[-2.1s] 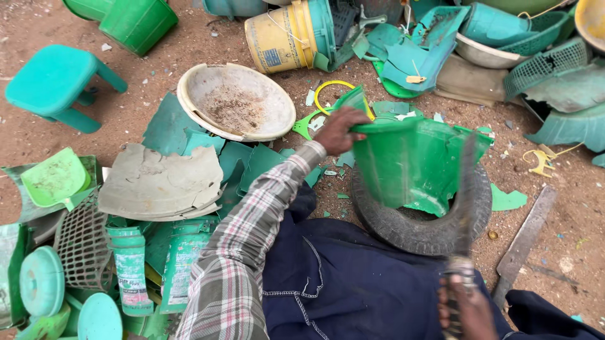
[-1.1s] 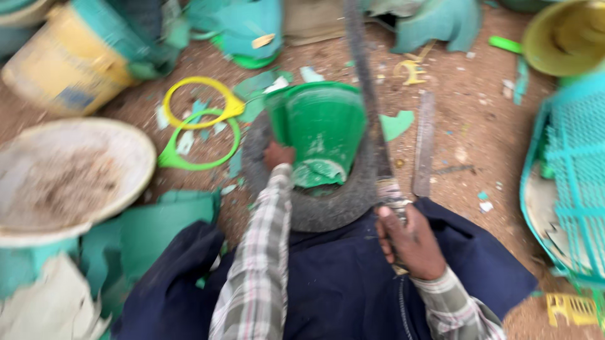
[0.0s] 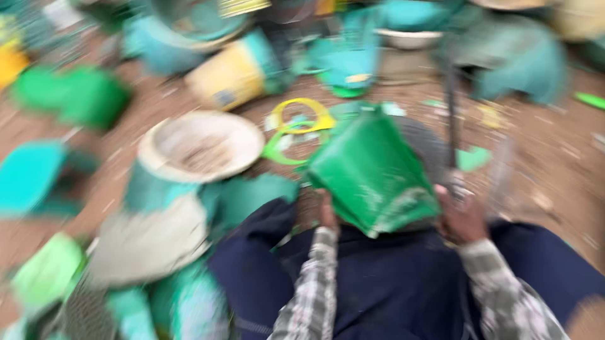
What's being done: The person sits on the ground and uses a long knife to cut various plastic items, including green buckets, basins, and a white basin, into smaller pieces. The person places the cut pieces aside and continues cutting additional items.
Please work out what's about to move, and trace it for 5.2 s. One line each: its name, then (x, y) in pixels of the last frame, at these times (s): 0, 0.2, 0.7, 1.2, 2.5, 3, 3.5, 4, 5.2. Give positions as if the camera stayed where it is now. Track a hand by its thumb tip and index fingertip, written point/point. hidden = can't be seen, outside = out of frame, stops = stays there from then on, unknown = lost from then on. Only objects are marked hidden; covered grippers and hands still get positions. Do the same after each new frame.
long knife with wrapped handle: (453, 142) (414, 139) (393, 129) (388, 116) hidden hidden hidden (376, 183) (384, 197)
cut green bucket: (372, 175) (364, 169) (348, 170) (211, 114) outside stops
white basin with cream rim: (201, 146) (201, 146) (201, 146) (201, 146) (191, 141) (196, 124) (274, 75) (315, 145) (307, 111)
left hand: (320, 188)/(331, 181) (315, 184)/(329, 178) (320, 188)/(310, 181) (196, 149)/(174, 148) (174, 165)/(162, 165) (175, 140)/(149, 147) (230, 115)/(208, 115) (319, 193)/(296, 202) (282, 152)/(274, 154)
right hand: (439, 198)/(442, 205) (411, 191)/(422, 210) (399, 183)/(404, 194) (398, 184)/(395, 187) unknown

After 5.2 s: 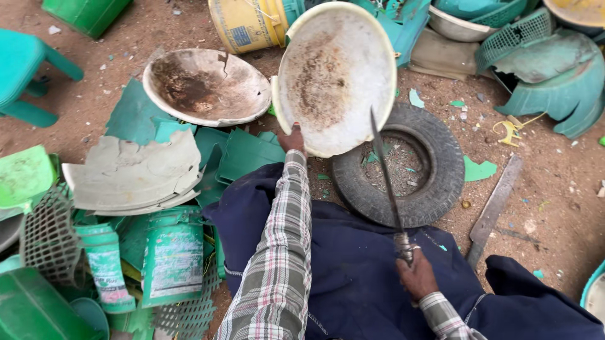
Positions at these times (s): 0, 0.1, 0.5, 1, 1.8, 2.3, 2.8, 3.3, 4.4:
long knife with wrapped handle: (389, 194) (383, 195) (544, 240) (414, 156) (373, 203) (401, 183) (439, 155) (547, 205) (433, 162)
white basin with cream rim: (336, 80) (330, 84) (336, 78) (336, 84) (362, 112) (362, 139) (366, 143) (366, 144) (369, 134)
left hand: (297, 119)/(287, 119) (294, 121)/(284, 120) (294, 113)/(284, 111) (293, 118)/(287, 117) (314, 126)/(305, 123) (312, 145)/(305, 139) (316, 155)/(311, 149) (311, 161)/(305, 154) (387, 194)/(387, 189)
right hand: (398, 256)/(404, 253) (395, 252)/(399, 252) (481, 218)/(471, 199) (407, 214)/(409, 224) (384, 250)/(389, 261) (396, 211)/(397, 214) (421, 220)/(420, 232) (463, 191)/(473, 176) (424, 239)/(427, 247)

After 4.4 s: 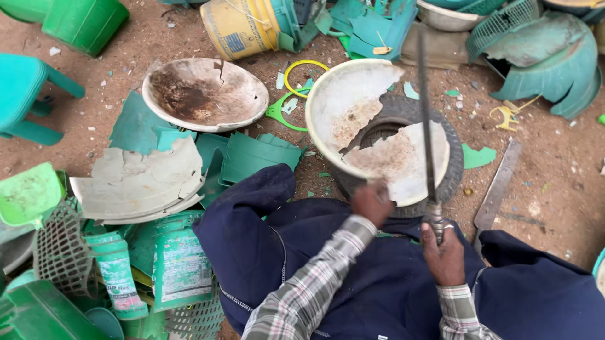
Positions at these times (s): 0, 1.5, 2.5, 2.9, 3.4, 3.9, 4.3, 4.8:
long knife with wrapped handle: (428, 151) (419, 184) (379, 213) (422, 181) (480, 154) (460, 144) (529, 159) (364, 177)
white basin with cream rim: (364, 127) (339, 106) (307, 102) (289, 99) (233, 91) stops
white basin fragment: hidden hidden (399, 115) (399, 115) (402, 119) (382, 109) (367, 109) (358, 111)
left hand: (386, 186)/(385, 181) (321, 154)/(306, 149) (312, 151)/(299, 148) (292, 151)/(283, 147) (352, 137)/(325, 127) (329, 112)/(331, 100) (319, 123)/(321, 108) (311, 129)/(309, 115)
right hand: (424, 228)/(429, 235) (423, 262)/(420, 269) (398, 265)/(402, 277) (427, 250)/(423, 265) (471, 225)/(458, 237) (433, 226)/(426, 230) (475, 209)/(442, 199) (370, 218)/(380, 227)

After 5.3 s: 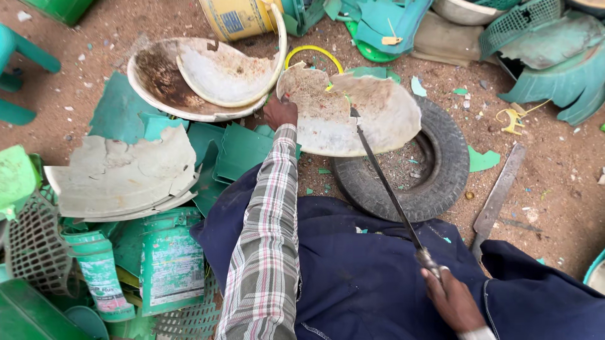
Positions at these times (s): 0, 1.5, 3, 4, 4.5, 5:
long knife with wrapped handle: (392, 198) (417, 173) (452, 154) (409, 181) (402, 167) (431, 173)
white basin with cream rim: (230, 74) (230, 74) (230, 74) (230, 74) (275, 33) (355, 128)
white basin fragment: (348, 111) (305, 89) hidden (40, 131) stops
white basin fragment: hidden (413, 100) (368, 74) (184, 19) stops
left hand: (286, 98)/(280, 92) (254, 86)/(241, 96) (344, 85)/(329, 83) (285, 101)/(277, 87) (260, 44)/(263, 13) (299, 124)/(298, 113)
right hand: (424, 271)/(433, 284) (422, 224)/(421, 248) (431, 222)/(415, 230) (402, 238)/(394, 250) (395, 224)/(387, 234) (405, 226)/(401, 238)

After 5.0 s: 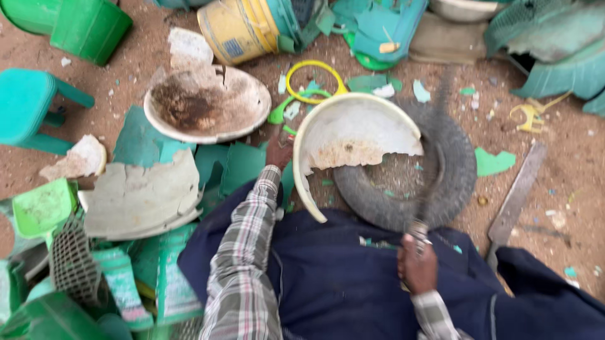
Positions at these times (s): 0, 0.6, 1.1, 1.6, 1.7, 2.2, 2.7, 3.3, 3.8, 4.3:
long knife with wrapped handle: (430, 179) (374, 206) (377, 194) (477, 246) (361, 182) (420, 174) (372, 181) (494, 196) (392, 140) (398, 167)
white basin with cream rim: (352, 137) (362, 130) (358, 127) (356, 123) (357, 124) (353, 114) (344, 100) (339, 105) (341, 114) (335, 146)
left hand: (294, 138)/(294, 127) (312, 133)/(305, 129) (300, 140)/(287, 131) (310, 169)/(293, 161) (311, 167)/(294, 160) (310, 163)/(298, 160) (314, 162)/(301, 161) (322, 166)/(309, 164) (318, 172)/(319, 171) (286, 124)/(279, 118)
right hand: (405, 236)/(403, 248) (380, 251)/(391, 254) (384, 244)/(393, 255) (403, 221)/(395, 208) (369, 218)/(370, 227) (405, 224)/(405, 219) (380, 224)/(392, 234) (392, 191)/(400, 183) (390, 205)/(394, 221) (412, 229)/(423, 243)

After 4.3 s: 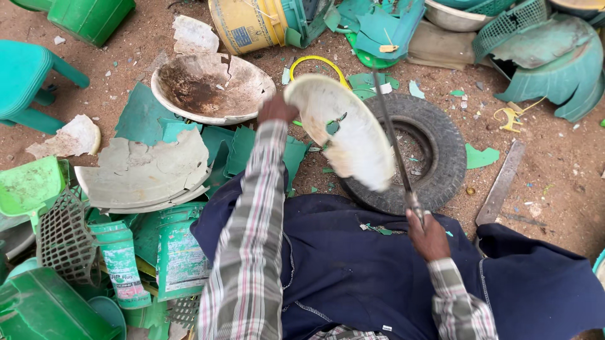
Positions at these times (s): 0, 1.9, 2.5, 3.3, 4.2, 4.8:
long knife with wrapped handle: (397, 156) (391, 193) (390, 147) (502, 144) (461, 131) (442, 131)
white basin with cream rim: (342, 130) (352, 93) (384, 83) (351, 66) (34, 223) (34, 223)
cracked brown-stained white basin: (213, 88) (213, 88) (213, 88) (213, 88) (211, 90) (278, 24)
white basin fragment: hidden hidden (181, 73) (155, 72) stops
left hand: (295, 109)/(287, 104) (305, 121)/(291, 119) (239, 90)/(227, 100) (350, 108)/(345, 104) (235, 110)/(228, 121) (208, 33)/(211, 3)
right hand: (409, 212)/(417, 227) (386, 205)/(392, 209) (393, 207)/(392, 222) (503, 179)/(482, 187) (474, 184)/(458, 196) (442, 184)/(434, 197)

